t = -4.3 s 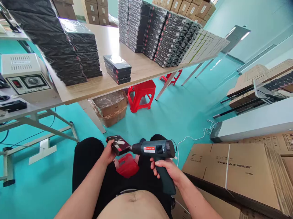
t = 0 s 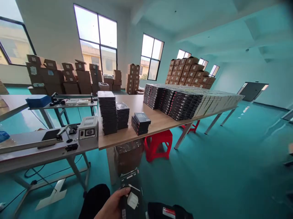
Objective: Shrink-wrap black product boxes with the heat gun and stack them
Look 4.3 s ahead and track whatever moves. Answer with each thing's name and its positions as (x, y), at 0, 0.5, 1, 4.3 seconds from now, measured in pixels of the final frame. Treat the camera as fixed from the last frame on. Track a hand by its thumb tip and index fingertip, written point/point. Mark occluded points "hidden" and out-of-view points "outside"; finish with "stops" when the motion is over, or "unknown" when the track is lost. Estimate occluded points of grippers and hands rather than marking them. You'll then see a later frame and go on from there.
heat gun: hidden outside outside (162, 211)
black product box: (132, 196) (142, 210) (144, 214) hidden
left hand: (129, 185)/(129, 188) outside/(141, 210) outside/(142, 214) unknown

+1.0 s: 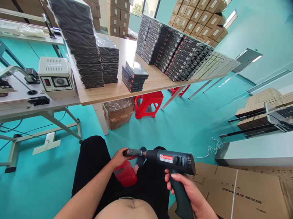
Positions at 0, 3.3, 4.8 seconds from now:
heat gun: (174, 162) (152, 151) (164, 153)
black product box: (135, 153) hidden (125, 152)
right hand: (173, 174)/(166, 172) (153, 164)/(148, 162) (164, 161)/(159, 159)

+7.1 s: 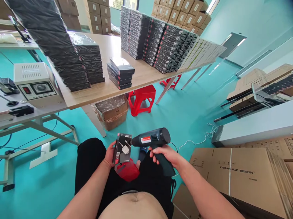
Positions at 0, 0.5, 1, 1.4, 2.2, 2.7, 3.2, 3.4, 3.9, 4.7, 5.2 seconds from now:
heat gun: (152, 139) (150, 155) (140, 159) (151, 140) (152, 149) (148, 149) (146, 145) (144, 150) (154, 146) (152, 145) (155, 146)
black product box: (123, 149) (122, 148) (122, 149) (122, 149) (119, 147) (115, 144) (116, 145) (116, 145) (120, 144) stops
left hand: (118, 142)/(124, 144) (117, 142)/(123, 143) (118, 143)/(125, 144) (117, 142)/(124, 144) (113, 140)/(119, 143) (114, 141)/(116, 143) (114, 141)/(117, 143) (113, 141)/(115, 144) stops
right hand: (155, 151)/(151, 150) (155, 168)/(150, 166) (147, 174)/(144, 174) (153, 153)/(149, 151) (150, 163)/(146, 161) (149, 163)/(145, 161) (145, 159)/(140, 156) (146, 164)/(143, 166) (152, 157)/(149, 155) (152, 158)/(148, 155) (156, 156)/(151, 154)

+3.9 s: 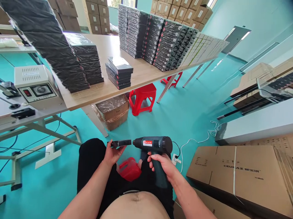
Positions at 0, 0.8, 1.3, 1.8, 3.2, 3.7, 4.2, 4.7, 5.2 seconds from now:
heat gun: (154, 145) (152, 144) (155, 145) (160, 153) (153, 143) (152, 137) (150, 153) (155, 158) (158, 143)
black product box: (121, 144) (118, 143) (119, 144) (118, 145) hidden hidden (121, 150) (117, 149) (121, 150)
left hand: (113, 140)/(116, 143) (111, 141)/(115, 142) (112, 141)/(116, 141) (115, 148)/(116, 143) unknown
right hand: (152, 156)/(149, 155) (152, 157)/(148, 155) (156, 155)/(151, 153) (163, 165)/(157, 163) (154, 154)/(149, 152) (150, 150)/(146, 148) (153, 171)/(148, 168) (161, 173)/(154, 171) (159, 152)/(153, 150)

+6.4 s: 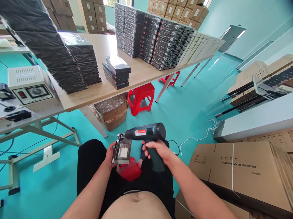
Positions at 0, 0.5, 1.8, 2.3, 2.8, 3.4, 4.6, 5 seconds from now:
heat gun: (146, 133) (147, 151) (147, 148) (151, 146) (156, 146) (158, 146) (157, 151) (158, 145)
black product box: (122, 150) (120, 148) (115, 146) (118, 144) (119, 145) (119, 145) (120, 148) (124, 154)
left hand: (117, 143)/(123, 144) (117, 142)/(123, 143) (113, 141)/(117, 143) (111, 141)/(115, 142) (113, 142)/(116, 142) (115, 146)/(117, 142) (116, 148)/(118, 144) (120, 151)/(123, 149)
right hand: (147, 147)/(143, 145) (153, 164)/(148, 162) (144, 161)/(140, 159) (150, 159)/(146, 157) (157, 155)/(151, 154) (159, 156)/(153, 155) (158, 165)/(153, 162) (160, 156)/(154, 154)

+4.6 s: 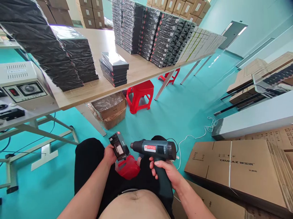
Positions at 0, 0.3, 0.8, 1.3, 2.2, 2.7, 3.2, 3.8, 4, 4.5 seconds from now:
heat gun: (156, 150) (157, 144) (152, 142) (153, 159) (160, 147) (154, 147) (151, 163) (163, 147) (166, 145) (161, 145)
black product box: (119, 147) (123, 152) (123, 154) (124, 150) (126, 145) (125, 146) (118, 151) (125, 148) (127, 144) (128, 146)
left hand: (115, 146)/(117, 143) (119, 149)/(122, 147) (120, 150)/(122, 148) unknown
right hand: (157, 163)/(152, 160) (159, 155)/(153, 153) (154, 155)/(148, 153) (156, 174)/(150, 171) (162, 160)/(157, 158) (157, 158)/(153, 156) (157, 179)/(150, 175) (166, 159)/(160, 157) (168, 155)/(162, 153) (163, 156)/(158, 154)

